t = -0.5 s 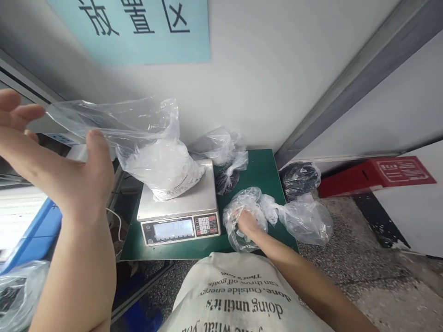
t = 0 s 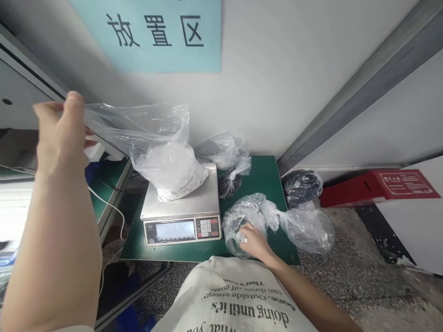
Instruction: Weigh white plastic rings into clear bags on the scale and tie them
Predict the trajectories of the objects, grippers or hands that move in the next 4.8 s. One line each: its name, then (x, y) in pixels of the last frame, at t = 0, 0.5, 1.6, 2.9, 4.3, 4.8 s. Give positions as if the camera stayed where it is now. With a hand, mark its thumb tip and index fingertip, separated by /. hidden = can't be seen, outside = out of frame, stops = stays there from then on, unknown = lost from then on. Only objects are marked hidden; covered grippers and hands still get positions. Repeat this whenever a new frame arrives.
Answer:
handful of white plastic rings: (244, 237) (263, 207) hidden hidden hidden hidden
right hand: (246, 242)/(239, 240) (256, 222)/(257, 215) (188, 189)/(187, 195) (232, 243)/(223, 240) (250, 231)/(242, 222) (252, 234)/(249, 230)

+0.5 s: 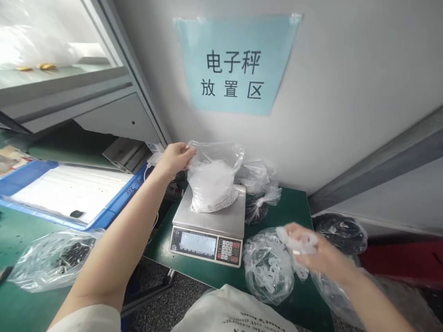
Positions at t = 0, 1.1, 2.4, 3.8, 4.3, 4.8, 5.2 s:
crumpled clear supply bag of rings: (268, 266) (268, 266) (268, 266) (270, 253) (269, 251) (268, 258) (268, 258)
handful of white plastic rings: hidden hidden hidden hidden (283, 281) (291, 292) (283, 182)
left hand: (195, 149)/(193, 157) (173, 125)/(182, 143) unknown
right hand: (291, 257)/(292, 251) (235, 207)/(231, 211) (250, 277)/(240, 270) (272, 269)/(263, 255) (277, 272)/(273, 266) (288, 287)/(283, 279) (279, 185)/(274, 171)

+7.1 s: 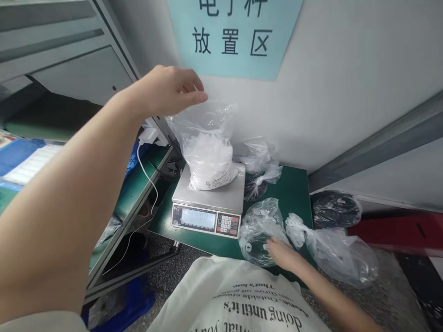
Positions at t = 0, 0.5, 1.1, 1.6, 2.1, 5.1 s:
left hand: (207, 96)/(199, 92) (211, 103)/(203, 99) (204, 111)/(196, 103) (199, 103)/(192, 98) (171, 126)/(166, 84) unknown
right hand: (265, 249)/(268, 244) (259, 223)/(259, 217) (266, 233)/(264, 229) (271, 246)/(265, 239) (240, 123)/(238, 106) unknown

